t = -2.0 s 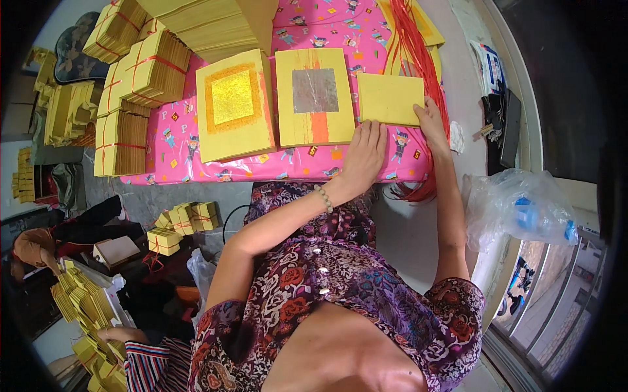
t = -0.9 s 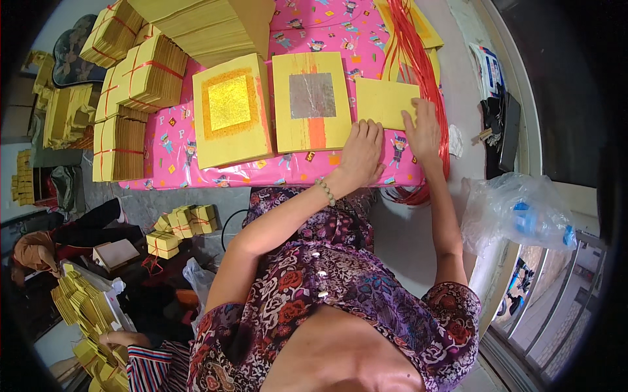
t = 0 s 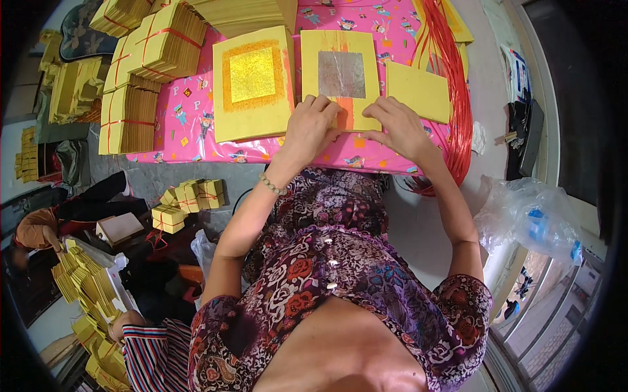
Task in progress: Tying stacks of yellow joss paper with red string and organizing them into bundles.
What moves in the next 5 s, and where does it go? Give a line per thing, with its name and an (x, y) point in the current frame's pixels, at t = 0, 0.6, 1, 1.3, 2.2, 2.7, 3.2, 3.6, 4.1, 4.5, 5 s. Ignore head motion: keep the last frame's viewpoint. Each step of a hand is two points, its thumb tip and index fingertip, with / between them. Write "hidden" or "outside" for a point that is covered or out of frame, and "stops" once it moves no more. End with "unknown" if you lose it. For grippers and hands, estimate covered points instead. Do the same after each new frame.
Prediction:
yellow joss paper sheets with silver foil: (341, 79) (340, 80) (341, 78) (340, 77) (342, 55) stops
left hand: (335, 132)/(340, 111) (337, 129)/(335, 120) (338, 124)/(336, 117) (338, 122)/(335, 117) (354, 98)/(354, 60) (354, 98)/(350, 58) (355, 100)/(355, 59) (357, 101)/(354, 63) (366, 108)/(352, 69) (368, 112)/(358, 69) unknown
right hand: (368, 131)/(372, 116) (371, 124)/(375, 119) (371, 119)/(375, 116) (371, 120)/(374, 116) (358, 37)/(363, 37) (342, 32)/(341, 30) (338, 36)/(335, 33) (334, 39)/(331, 36) (335, 46)/(331, 35) (341, 44)/(339, 33) (364, 75)/(370, 72)

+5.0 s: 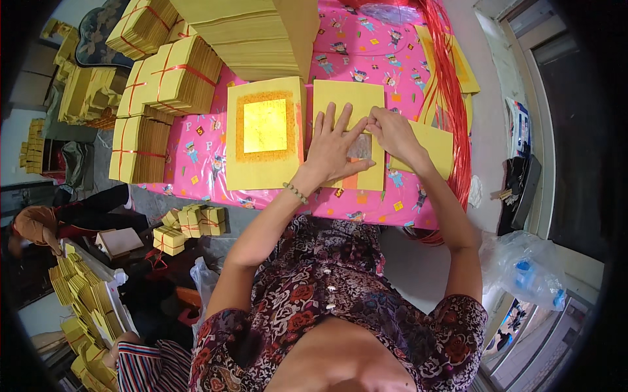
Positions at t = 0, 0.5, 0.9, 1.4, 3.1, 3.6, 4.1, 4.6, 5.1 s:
yellow joss paper sheets with silver foil: (348, 107) (348, 106) (349, 105) (349, 104) (412, 117) (419, 138) (420, 143) stops
right hand: (370, 127)/(376, 123) (369, 126)/(376, 123) (359, 126)/(365, 122) (357, 125)/(364, 122) (436, 130)/(441, 116) (438, 152)/(447, 143) (435, 156)/(448, 145) (394, 153)/(404, 135) (368, 184)/(369, 156)

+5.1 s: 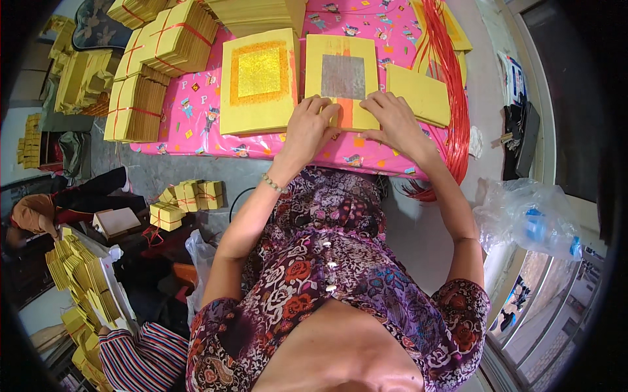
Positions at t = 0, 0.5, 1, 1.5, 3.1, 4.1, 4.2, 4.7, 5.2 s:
yellow joss paper sheets with silver foil: (342, 82) (338, 81) (337, 79) (337, 80) (339, 47) stops
left hand: (334, 131)/(338, 106) (335, 132)/(339, 118) (338, 126)/(338, 116) (336, 130)/(336, 121) (357, 98)/(359, 59) (365, 103)/(357, 66) (366, 105)/(356, 67) (369, 111)/(354, 70) (365, 116)/(356, 68)
right hand: (366, 135)/(365, 106) (369, 130)/(371, 124) (368, 130)/(373, 119) (366, 133)/(372, 113) (357, 43)/(356, 38) (342, 46)/(338, 43) (343, 46)/(339, 43) (353, 61)/(347, 46) (372, 103)/(366, 78)

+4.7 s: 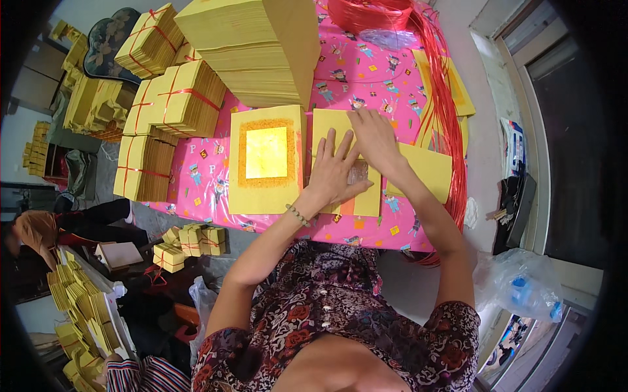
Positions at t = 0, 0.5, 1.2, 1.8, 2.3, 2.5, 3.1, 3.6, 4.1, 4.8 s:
yellow joss paper sheets with silver foil: (346, 135) (347, 135) (346, 131) (348, 135) (348, 134) (346, 135) (345, 124) (407, 144) (418, 169) (416, 169)
left hand: (370, 184)/(358, 142) (366, 188)/(360, 140) (364, 188)/(354, 142) (360, 193)/(340, 148) (359, 187)/(330, 149) (352, 180)/(329, 148) (328, 117)/(305, 100) (386, 153)/(379, 130) (398, 175)/(389, 156) (397, 174)/(391, 151)
right hand: (357, 133)/(352, 117) (374, 176)/(368, 152) (375, 181)/(364, 155) (360, 180)/(355, 152) (366, 175)/(358, 151) (360, 168)/(357, 147) (357, 140)/(360, 132) (429, 158)/(437, 141) (434, 179)/(445, 168) (420, 179)/(431, 165)

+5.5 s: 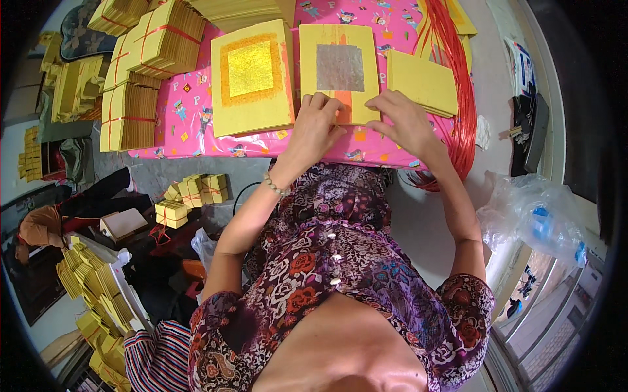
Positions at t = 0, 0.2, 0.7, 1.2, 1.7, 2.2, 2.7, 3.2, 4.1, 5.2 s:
yellow joss paper sheets with silver foil: (339, 73) (339, 73) (335, 73) (336, 72) (334, 69) (327, 44) (332, 35) stops
left hand: (341, 127)/(342, 107) (338, 127)/(339, 110) (336, 123)/(338, 113) (335, 121)/(337, 113) (336, 119)/(336, 112) (343, 98)/(345, 76) (360, 91)/(358, 50) (365, 86)/(356, 51) (368, 100)/(355, 58) (371, 108)/(351, 60)
right hand: (372, 124)/(374, 105) (365, 126)/(367, 109) (368, 117)/(375, 113) (368, 114)/(374, 110) (366, 112)/(374, 107) (367, 82)/(370, 75) (354, 31)/(357, 27) (337, 30)/(336, 26) (338, 35)/(332, 28) (361, 68)/(368, 63)

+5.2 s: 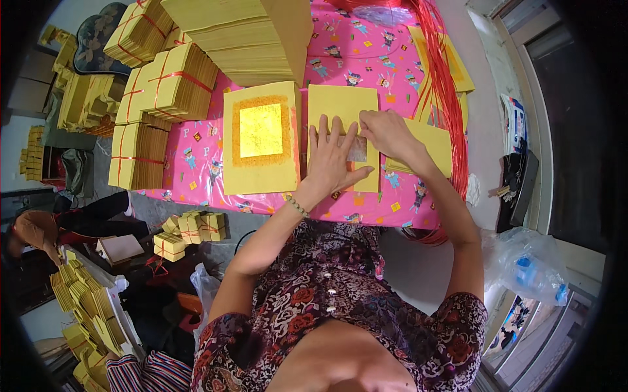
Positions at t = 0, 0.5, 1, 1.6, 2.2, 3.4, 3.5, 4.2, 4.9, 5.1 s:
yellow joss paper sheets with silver foil: (343, 111) (343, 110) (343, 110) (344, 110) (344, 109) (355, 83) (361, 83) (417, 138) stops
left hand: (370, 169)/(354, 122) (371, 170)/(353, 122) (361, 165)/(338, 125) (357, 166)/(330, 128) (356, 166)/(330, 129) (331, 95)/(311, 70) (335, 95)/(317, 69) (397, 141)/(389, 128) (397, 141)/(386, 119) (371, 155)/(368, 135)
right hand: (363, 130)/(370, 125) (361, 132)/(370, 127) (351, 131)/(367, 124) (349, 133)/(368, 125) (363, 138)/(370, 126) (389, 105)/(394, 90) (397, 100)/(403, 85) (438, 148)/(448, 138) (440, 151)/(454, 137) (437, 147)/(442, 136)

